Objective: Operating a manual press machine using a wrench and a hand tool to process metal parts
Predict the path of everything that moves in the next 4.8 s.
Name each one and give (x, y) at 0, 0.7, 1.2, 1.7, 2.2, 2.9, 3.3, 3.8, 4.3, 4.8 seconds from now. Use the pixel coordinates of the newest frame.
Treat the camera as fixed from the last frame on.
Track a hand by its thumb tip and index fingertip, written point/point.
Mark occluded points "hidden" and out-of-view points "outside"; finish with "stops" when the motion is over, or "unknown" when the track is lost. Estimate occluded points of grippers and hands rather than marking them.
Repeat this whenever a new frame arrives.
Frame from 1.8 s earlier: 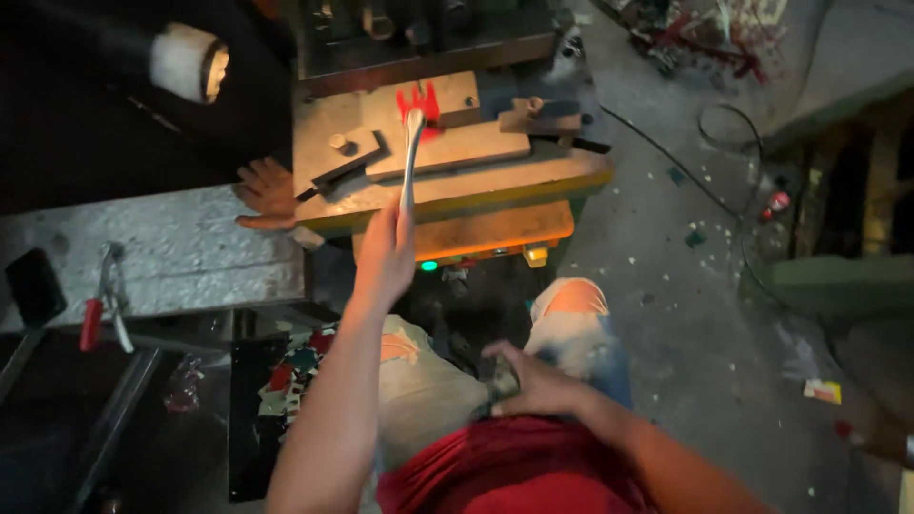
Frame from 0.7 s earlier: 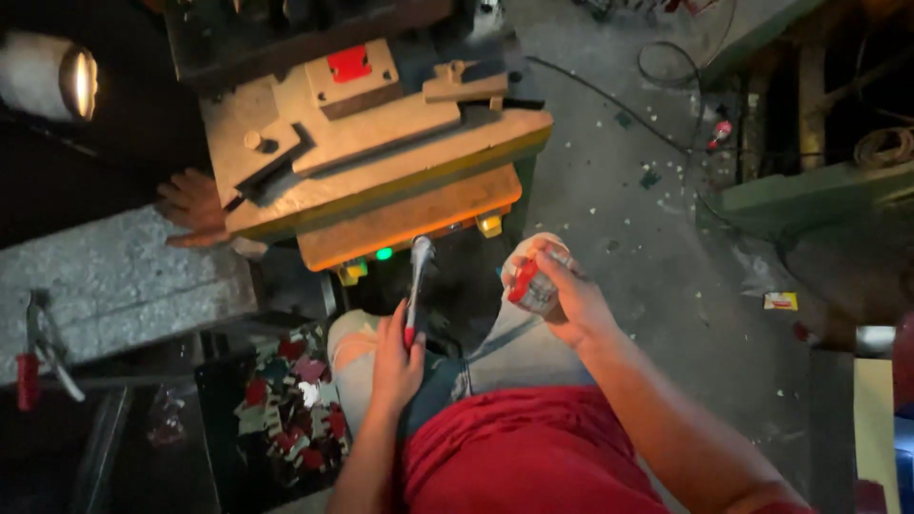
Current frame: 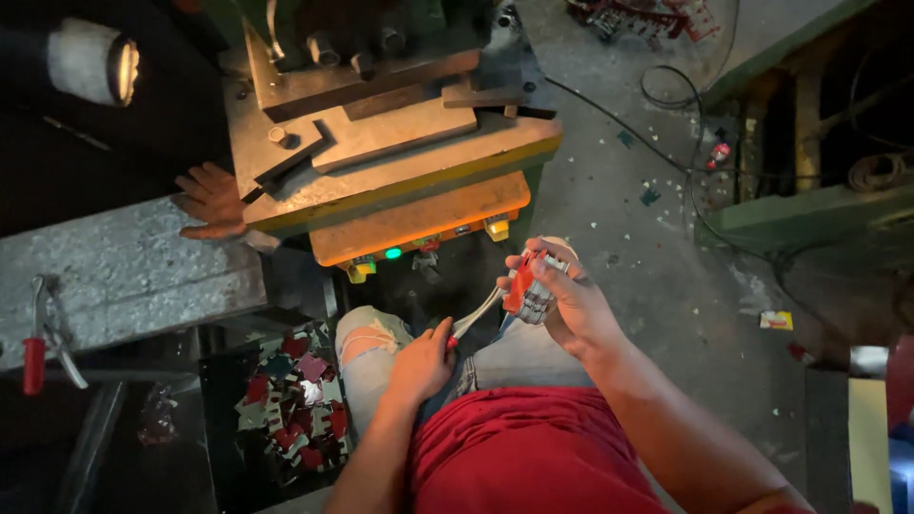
metal pickup pliers with red grip: (473, 318) (387, 164) (352, 125) (264, 128) (470, 301) (418, 270) (454, 313) (493, 428) (500, 433) (370, 177)
stack of red notched metal plates: (534, 287) (505, 342) (499, 333) (510, 318) (526, 267) (481, 260) (479, 307) (539, 372) (542, 353) (497, 329)
red notched metal plate: hidden hidden (301, 119) (272, 122) stops
red notched metal plate: hidden hidden hidden (508, 314) (504, 212) (459, 160) (521, 189) (600, 388) (600, 393) (362, 89)
left hand: (451, 354)/(449, 322) (387, 208)/(378, 198) (348, 157)/(336, 134) (273, 152)/(261, 149) (451, 357)/(452, 325) (397, 318)/(410, 290) (423, 369)/(446, 336) (427, 455)/(456, 421) (436, 466)/(460, 420) (378, 208)/(383, 209)
right hand: (535, 258)/(533, 243) (485, 323)/(485, 308) (502, 309)/(490, 304) (529, 298)/(503, 281) (544, 250)/(522, 226) (497, 244)/(479, 228) (491, 289)/(459, 264) (552, 326)/(502, 358) (554, 344)/(507, 322) (496, 320)/(495, 297)

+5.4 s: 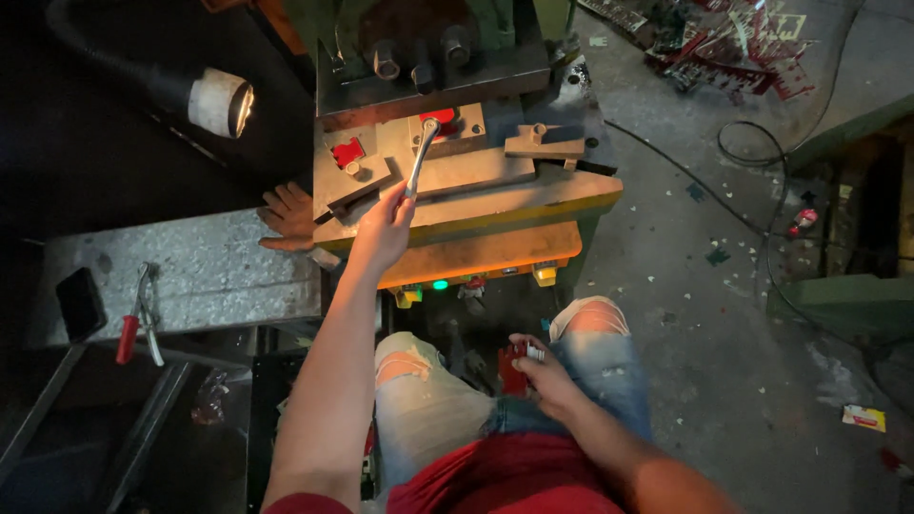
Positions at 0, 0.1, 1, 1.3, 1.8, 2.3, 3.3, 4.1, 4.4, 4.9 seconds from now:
metal pickup pliers with red grip: (416, 174) (414, 171) (413, 156) (418, 163) (316, 157) (315, 200) (450, 192) (488, 295) (491, 306) (421, 159)
stack of red notched metal plates: (518, 368) (518, 371) (518, 371) (519, 371) (524, 368) (518, 369) (513, 376) (564, 314) (581, 310) (520, 391)
red notched metal plate: (347, 153) (347, 153) (347, 153) (347, 153) (347, 153) (322, 140) hidden hidden hidden hidden
red notched metal plate: hidden hidden hidden hidden hidden hidden hidden (561, 311) (512, 229) (434, 110)
left hand: (411, 205)/(408, 186) (409, 205)/(405, 181) (413, 180)/(413, 164) (416, 189)/(417, 179) (328, 178)/(329, 177) (324, 229)/(320, 217) (429, 226)/(427, 207) (456, 323)/(477, 310) (475, 361)/(480, 330) (415, 188)/(422, 191)
right hand: (515, 359)/(512, 337) (515, 362)/(511, 340) (514, 363)/(514, 339) (515, 363)/(514, 340) (520, 361)/(517, 337) (515, 367)/(512, 337) (510, 368)/(505, 344) (569, 289)/(573, 287) (614, 304)/(590, 270) (508, 387)/(498, 366)

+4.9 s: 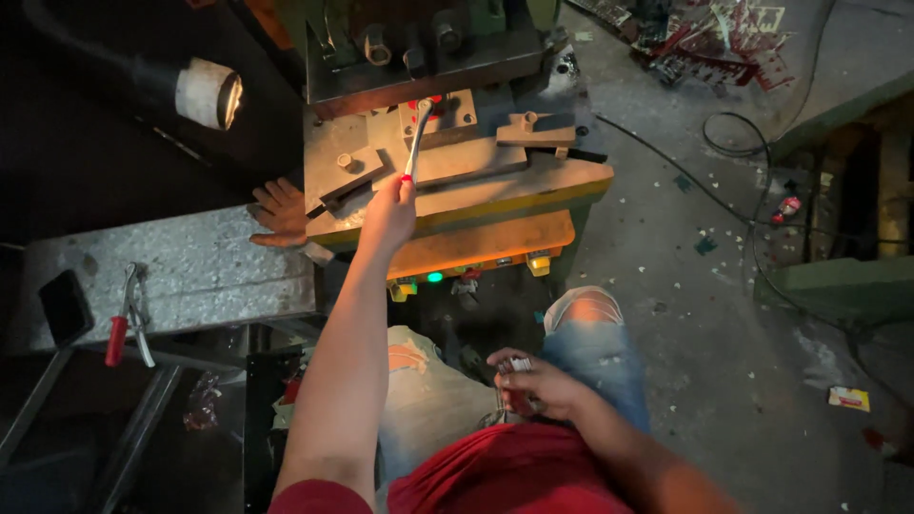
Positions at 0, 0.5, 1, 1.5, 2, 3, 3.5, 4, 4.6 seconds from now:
metal pickup pliers with red grip: (413, 156) (415, 158) (414, 162) (402, 161) (400, 161) (340, 213) (338, 441) (446, 292) (414, 157)
stack of red notched metal plates: (516, 385) (515, 387) (516, 390) (519, 389) (515, 389) (518, 388) (518, 387) (528, 358) (528, 365)
red notched metal plate: (426, 107) (438, 113) (442, 117) (444, 118) (444, 119) (442, 116) (442, 116) hidden hidden
left hand: (407, 185)/(414, 188) (406, 185)/(410, 179) (404, 184)/(407, 179) (391, 181)/(394, 178) (383, 178)/(390, 176) (346, 239)/(354, 233) (349, 475)/(346, 471) (447, 333)/(437, 301) (408, 188)/(398, 168)
right hand: (504, 382)/(493, 362) (503, 385)/(493, 364) (503, 386)/(491, 365) (504, 385)/(493, 365) (494, 385)/(490, 364) (503, 376)/(497, 360) (515, 377)/(499, 360) (543, 340)/(521, 326) (532, 341)/(514, 335)

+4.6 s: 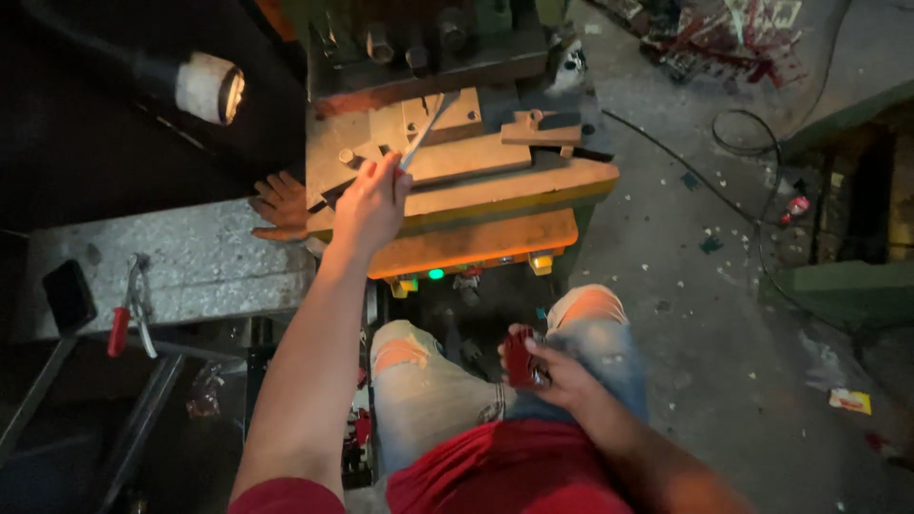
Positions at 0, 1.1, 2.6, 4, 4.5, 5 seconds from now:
metal pickup pliers with red grip: (416, 146) (294, 440) (427, 135) (453, 274) (427, 136) (405, 137)
stack of red notched metal plates: (524, 360) (522, 328) (512, 371) stops
red notched metal plate: hidden (522, 325) (446, 98) hidden hidden (410, 104)
left hand: (408, 178)/(398, 157) (306, 472)/(314, 469) (417, 155)/(421, 162) (448, 309)/(444, 282) (420, 164)/(417, 128) (391, 171)/(385, 144)
right hand: (529, 336)/(511, 329) (543, 313)/(524, 297) (495, 370)/(494, 353) (498, 364)/(496, 342) (496, 372)/(495, 350) (497, 375)/(493, 350)

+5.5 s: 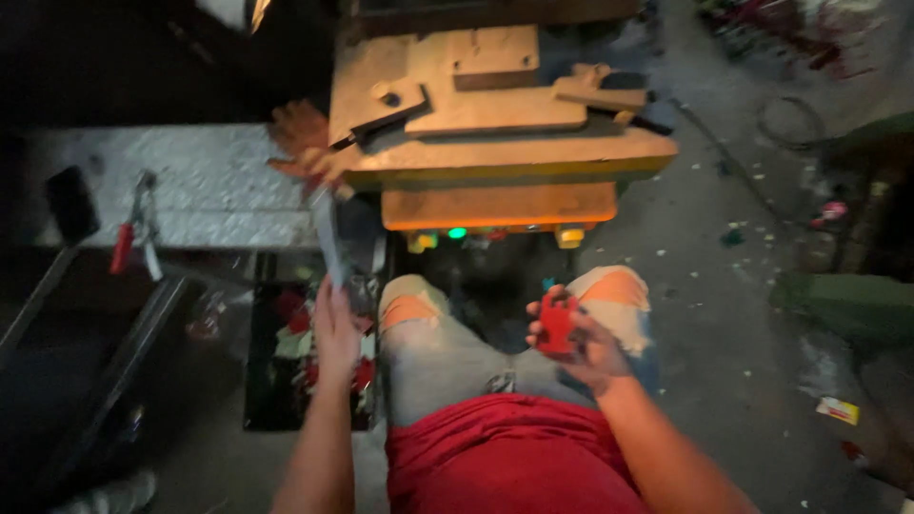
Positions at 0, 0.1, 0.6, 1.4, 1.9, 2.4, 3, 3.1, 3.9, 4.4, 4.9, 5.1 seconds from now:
metal pickup pliers with red grip: (328, 250) (298, 315) (484, 331) (486, 93) (456, 111) (472, 243) (476, 246) (470, 242) (494, 115) (481, 74) stops
stack of red notched metal plates: (557, 324) (563, 325) (549, 288) (539, 337) (536, 343) (534, 340) (534, 340) (536, 341) (533, 346) (532, 342) stops
red notched metal plate: (317, 167) (277, 259) hidden hidden hidden hidden hidden hidden hidden hidden hidden hidden
red notched metal plate: (556, 324) (558, 323) (537, 281) (516, 44) (518, 48) (518, 48) (518, 48) (518, 48) hidden hidden hidden hidden
left hand: (340, 296)/(338, 277) (320, 356)/(309, 344) (454, 379)/(472, 354) (479, 119)/(478, 125) (454, 141)/(458, 135) (464, 287)/(461, 248) (471, 279)/(463, 257) (468, 277)/(461, 255) (472, 158)/(474, 125) (466, 112)/(466, 74) (459, 117)/(459, 87) (465, 114)/(466, 83)
right hand: (576, 314)/(556, 288) (587, 315)/(560, 287) (572, 280)/(550, 242) (535, 321)/(532, 303) (528, 325)/(524, 309) (524, 323)/(521, 307) (524, 316)/(523, 307) (528, 317)/(526, 308) (523, 331)/(520, 316) (518, 332)/(518, 312) stops

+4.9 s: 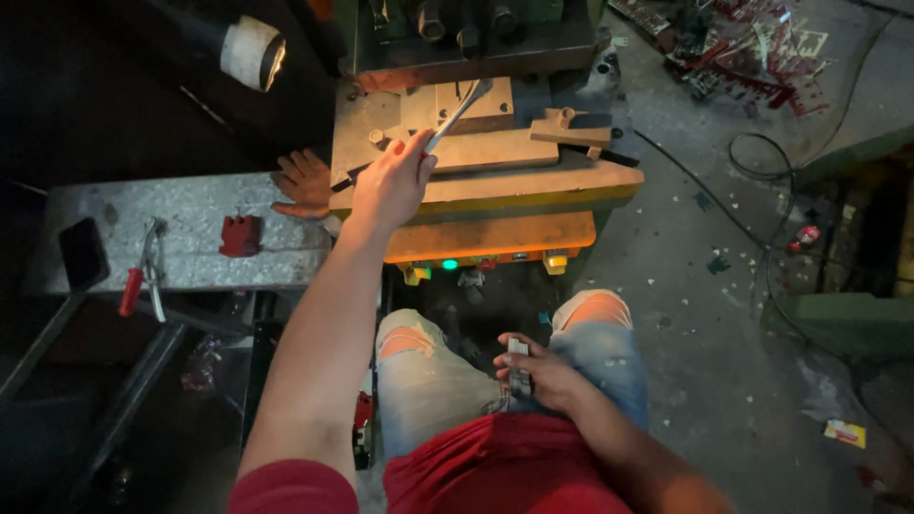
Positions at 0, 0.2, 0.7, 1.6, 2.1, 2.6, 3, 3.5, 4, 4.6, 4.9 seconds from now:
metal pickup pliers with red grip: (447, 124) (448, 123) (435, 129) (301, 442) (513, 360) (455, 148) (451, 137) (388, 235) (461, 284) (465, 287) (454, 270)
stack of red notched metal plates: (518, 367) (520, 366) (519, 364) (566, 326) (576, 319) (508, 389) (510, 380) (514, 374) stops
red notched metal plate: hidden hidden (440, 92) (293, 396) hidden hidden hidden hidden hidden hidden hidden
red notched metal plate: hidden hidden hidden (570, 316) (562, 290) (482, 106) (482, 101) (473, 105) (473, 105) (473, 105) hidden
left hand: (431, 160)/(429, 134) (436, 158)/(435, 131) (422, 159)/(417, 145) (306, 466)/(312, 463) (489, 406)/(492, 374) (447, 174)/(446, 175) (440, 157)/(445, 165) (418, 273)/(400, 253) (465, 323)/(458, 292) (460, 323)/(456, 297) (449, 302)/(447, 278)
right hand: (503, 357)/(502, 338) (504, 357)/(502, 337) (506, 354)/(505, 336) (587, 322)/(566, 287) (597, 307)/(565, 287) (490, 398)/(486, 379) (495, 391)/(491, 375) (494, 383)/(495, 366) stops

